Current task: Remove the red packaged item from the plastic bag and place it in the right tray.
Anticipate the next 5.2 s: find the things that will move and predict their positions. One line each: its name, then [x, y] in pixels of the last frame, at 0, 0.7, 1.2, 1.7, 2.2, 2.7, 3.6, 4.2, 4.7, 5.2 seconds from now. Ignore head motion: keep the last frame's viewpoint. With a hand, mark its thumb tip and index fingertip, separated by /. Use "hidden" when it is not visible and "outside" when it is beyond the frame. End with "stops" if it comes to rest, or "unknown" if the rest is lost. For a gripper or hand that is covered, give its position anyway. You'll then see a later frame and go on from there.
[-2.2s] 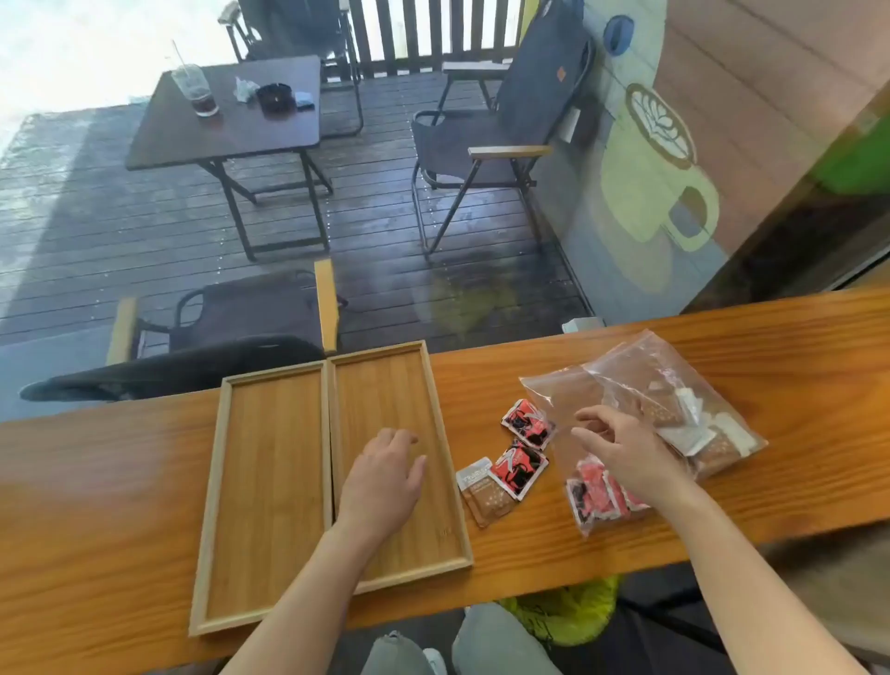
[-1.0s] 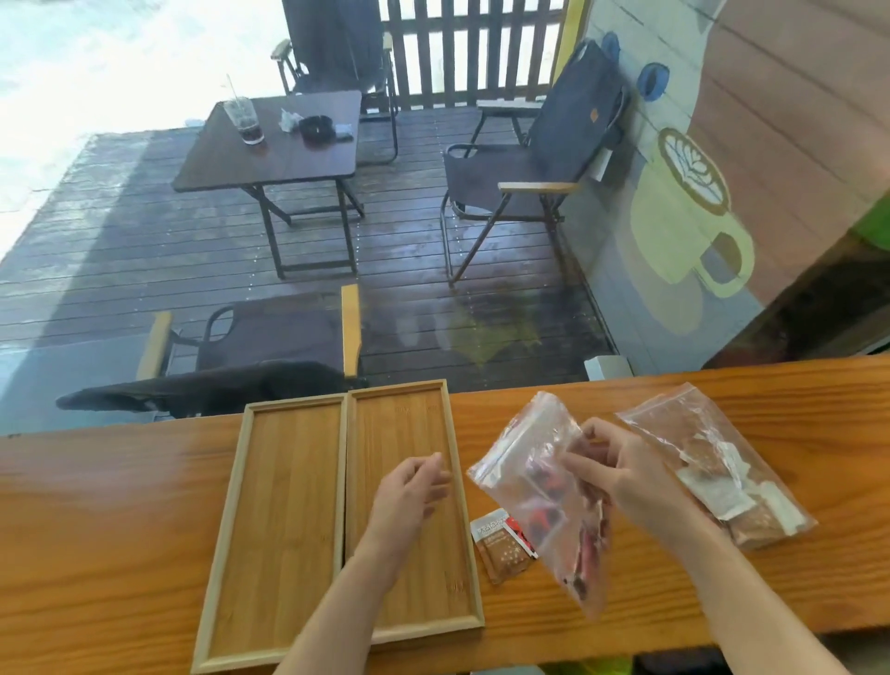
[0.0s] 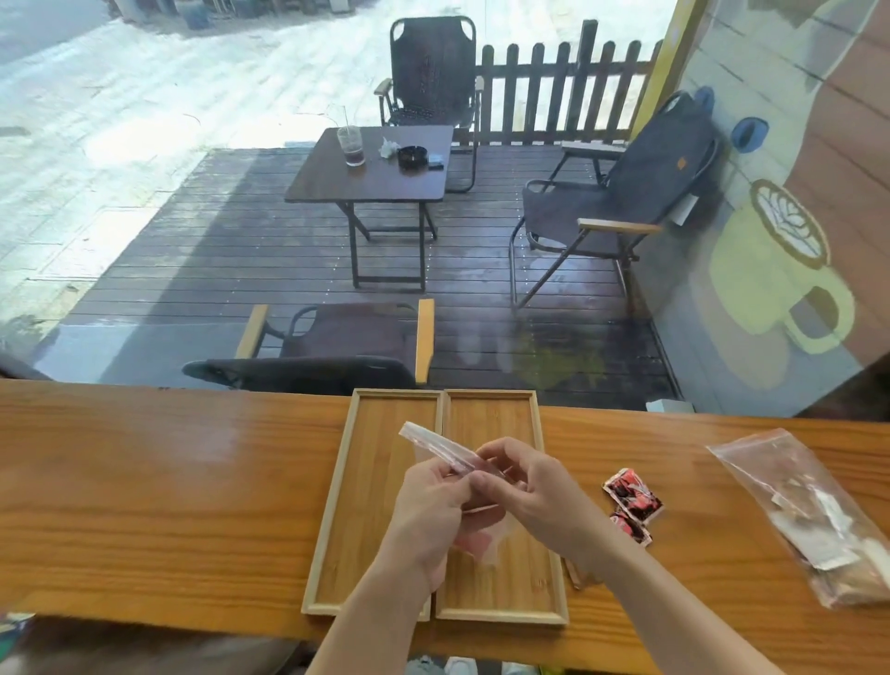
clear zip plastic bag: [466, 487] [492, 491] [479, 454] [481, 466] [482, 463] [505, 513] [495, 526] [486, 505] [509, 581] [503, 523]
left hand: [483, 466]/[494, 458] [522, 463]/[522, 483] [542, 478]/[523, 500] [519, 491]/[521, 531] [517, 506]/[516, 501] [497, 500]/[481, 494] [491, 504]/[449, 448] [470, 562]/[467, 548] [462, 566]/[462, 572] [450, 441]/[447, 426]
right hand: [468, 476]/[464, 463] [513, 480]/[508, 510] [524, 500]/[529, 537] [512, 511]/[530, 541] [505, 510]/[507, 511] [537, 500]/[562, 521] [516, 464]/[534, 522] [504, 541]/[498, 519] [568, 566]/[567, 571] [526, 441]/[528, 408]

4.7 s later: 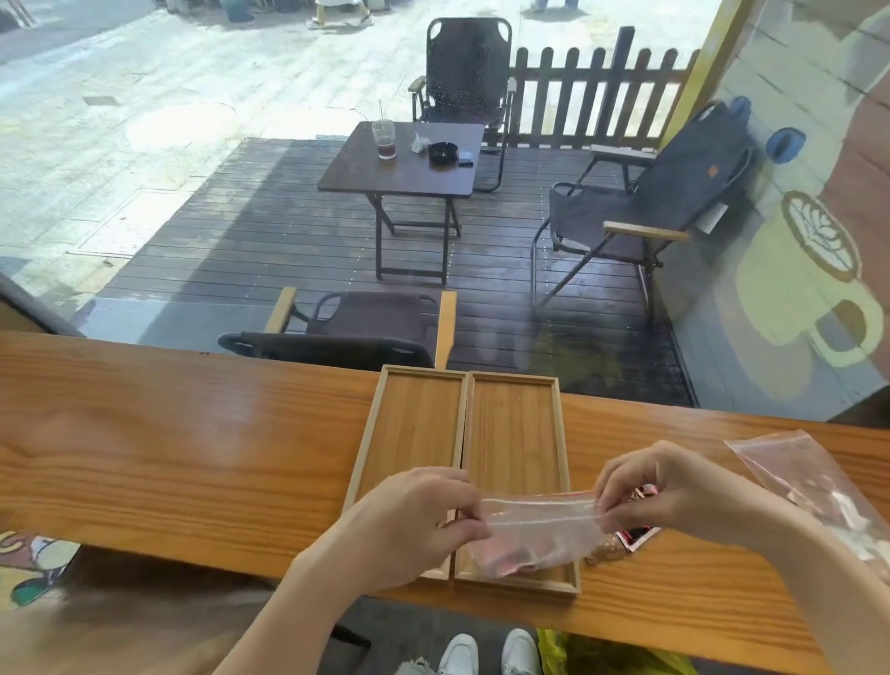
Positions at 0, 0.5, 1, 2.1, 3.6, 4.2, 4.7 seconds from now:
clear zip plastic bag: [535, 532] [525, 491] [518, 486] [518, 451] [567, 451] [709, 508] [717, 537]
left hand: [493, 515]/[491, 522] [478, 413]/[475, 400] [499, 549]/[477, 494] [474, 472]/[478, 473] [505, 429]/[518, 444] [564, 476]/[547, 441] [551, 498]/[524, 459]
right hand: [592, 523]/[591, 525] [552, 417]/[554, 388] [545, 567]/[556, 516] [561, 492]/[561, 490] [584, 440]/[577, 461] [749, 515]/[743, 532] [768, 544]/[764, 563]

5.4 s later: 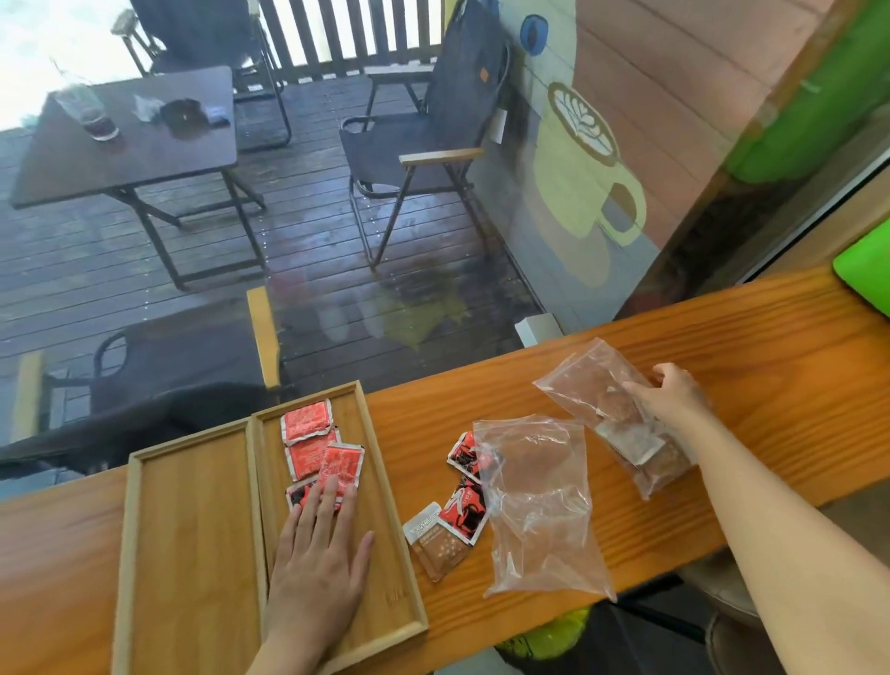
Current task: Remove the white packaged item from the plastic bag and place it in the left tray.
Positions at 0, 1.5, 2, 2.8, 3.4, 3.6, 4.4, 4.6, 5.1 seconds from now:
clear zip plastic bag: [622, 415] [310, 557] [284, 597] [300, 608] [278, 559] [272, 559] [302, 549] [300, 567] [289, 578]
left hand: [369, 530]/[345, 486] [248, 513]/[276, 510] [235, 554]/[253, 537] [287, 541]/[295, 549] [305, 567]/[308, 584] [286, 565]/[304, 585] [286, 581]/[281, 623] [287, 572]/[270, 535] [223, 552]/[222, 569]
right hand: [620, 381]/[650, 370] [308, 475]/[310, 489] [263, 516]/[257, 518] [283, 562]/[271, 589] [301, 582]/[304, 598] [288, 588]/[295, 602] [334, 549]/[346, 576] [323, 570]/[337, 582] [327, 521]/[347, 557]

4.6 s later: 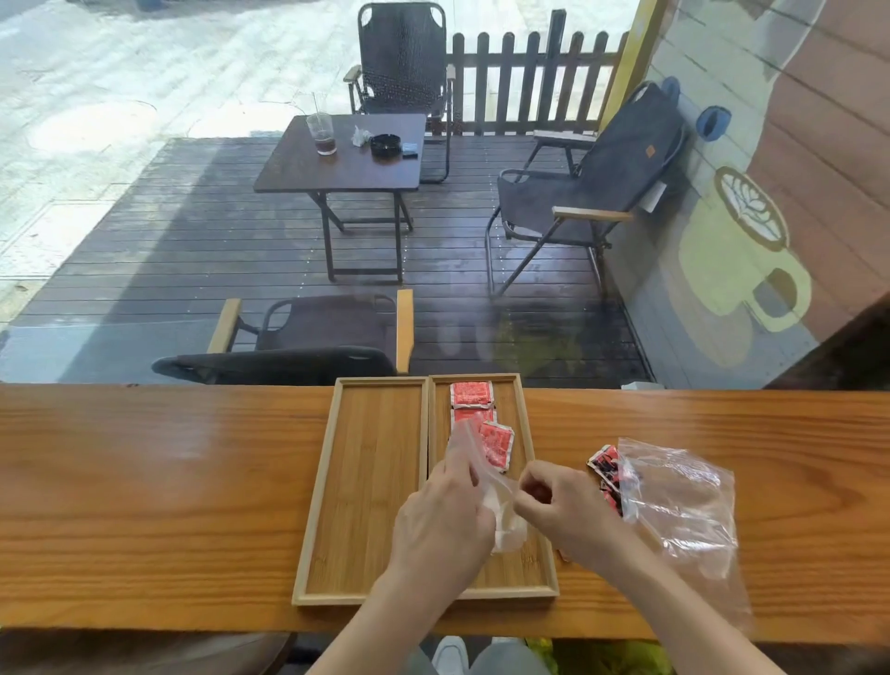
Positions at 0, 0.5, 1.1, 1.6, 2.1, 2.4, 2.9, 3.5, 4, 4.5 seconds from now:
clear zip plastic bag: [489, 487] [491, 488] [485, 478] [483, 500] [475, 520] [448, 522] [378, 500] [394, 503] [397, 506] [360, 478]
left hand: [496, 479]/[484, 449] [461, 445]/[454, 458] [509, 508]/[493, 492] [458, 529]/[474, 496] [421, 516]/[420, 515] [381, 518]/[390, 520] [320, 438]/[313, 408] [393, 584]/[342, 508] [360, 570]/[365, 555] [312, 484]/[322, 476]
right hand: [509, 495]/[518, 509] [526, 454]/[543, 485] [504, 449]/[523, 468] [500, 525]/[487, 508] [510, 486]/[507, 482] [490, 483]/[487, 483] [395, 434]/[397, 410] [415, 568]/[443, 463] [433, 554]/[422, 523] [412, 464]/[400, 463]

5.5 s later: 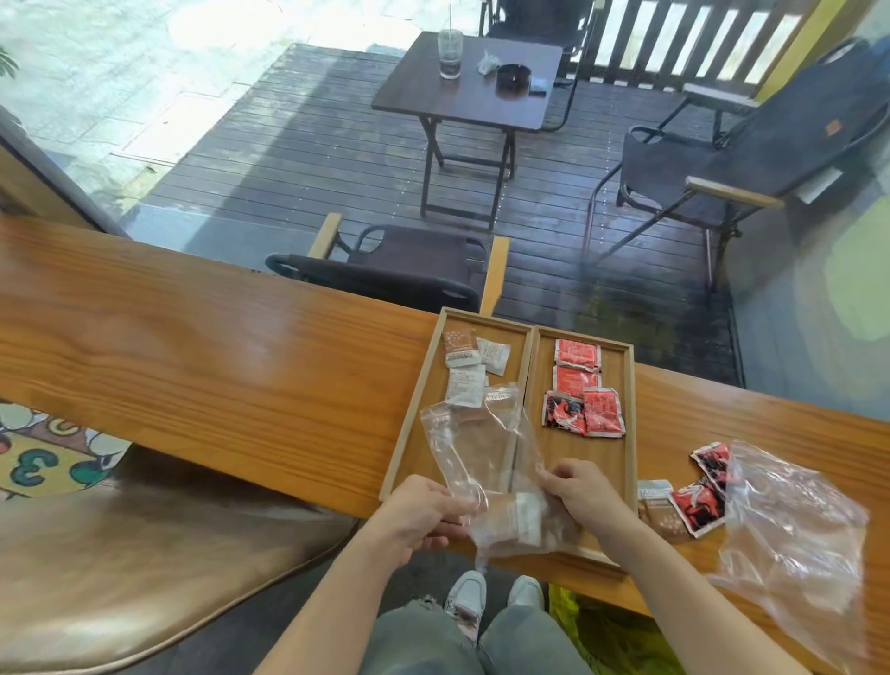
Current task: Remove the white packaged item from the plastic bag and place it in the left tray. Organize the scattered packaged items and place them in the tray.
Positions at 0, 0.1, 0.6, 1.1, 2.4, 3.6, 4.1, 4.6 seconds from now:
clear zip plastic bag: [494, 473] [490, 473] [488, 398] [541, 426] [846, 522] [885, 509] stops
red and black packet: [716, 463] [716, 463] [716, 463] [716, 463] [716, 463] [726, 455] [702, 513] [690, 492]
red and black packet: [698, 507] [698, 507] [698, 507] [698, 507] [698, 507] [698, 507] [705, 535] [679, 512]
brown and white sachet: [661, 509] [661, 509] [661, 509] [661, 509] [661, 509] [663, 513] [650, 438] [594, 422]
brown and white sachet: [512, 519] [514, 511] [482, 416] hidden [488, 426] stops
left hand: [479, 498]/[472, 510] [475, 493]/[474, 510] [446, 403]/[451, 407] [512, 409]/[524, 431] [594, 466]/[552, 434] [670, 487]/[661, 477] [651, 414]/[644, 423] [591, 400]/[588, 408]
right hand: [533, 466]/[535, 490] [531, 457]/[533, 483] [541, 379]/[525, 405] [576, 407]/[570, 426] outside [713, 456]/[726, 458] [718, 517]/[697, 494] [689, 490]/[684, 478]

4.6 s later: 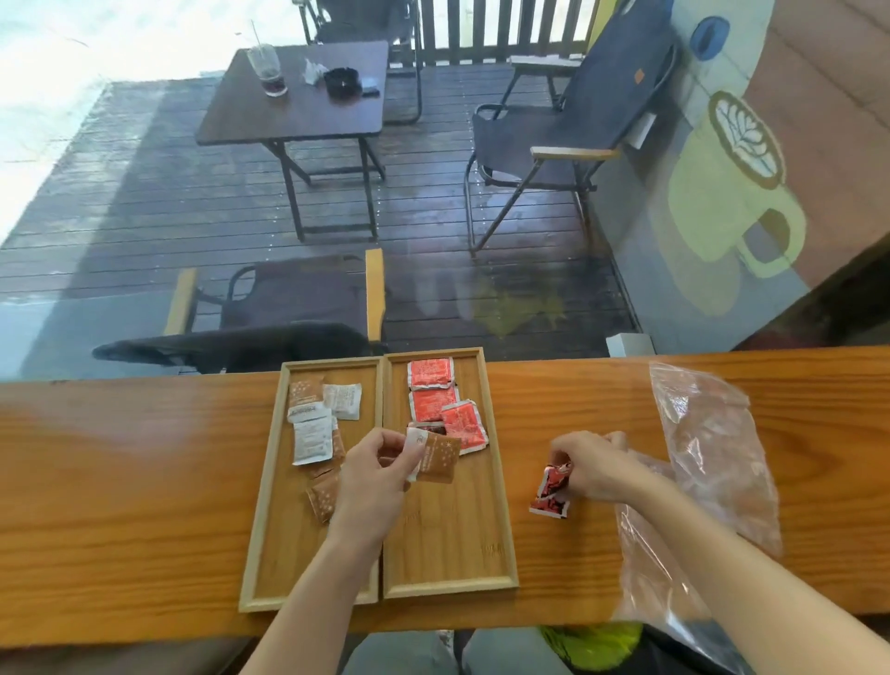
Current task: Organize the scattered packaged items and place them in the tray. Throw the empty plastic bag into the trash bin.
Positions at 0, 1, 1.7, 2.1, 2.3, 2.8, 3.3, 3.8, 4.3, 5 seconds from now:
clear zip plastic bag: [674, 571] [674, 571] [674, 571] [674, 571] [674, 571] [674, 571] [704, 580] [724, 628] outside outside
clear zip plastic bag: [716, 452] [716, 452] [716, 452] [698, 438] [700, 439] [704, 437] [670, 520] [692, 542] outside outside
red and black packet: [555, 482] [447, 472] stops
red and black packet: [549, 505] [440, 508] stops
brown and white sachet: [432, 455] [317, 491] [334, 528] stops
left hand: [421, 436]/[422, 443] [301, 479]/[296, 480] [468, 474]/[447, 431] [587, 479]/[569, 427] [610, 503]/[591, 436] [609, 510]/[590, 442] [614, 501]/[591, 438] [608, 499]/[586, 439] [644, 595]/[635, 521] [667, 625]/[654, 555]
right hand: [554, 480]/[548, 469] [437, 493]/[445, 440] [565, 440]/[582, 404] [728, 464]/[741, 450] [736, 466]/[756, 468] [730, 439]/[734, 446] [687, 550]/[704, 559] [716, 582]/[769, 557] outside outside

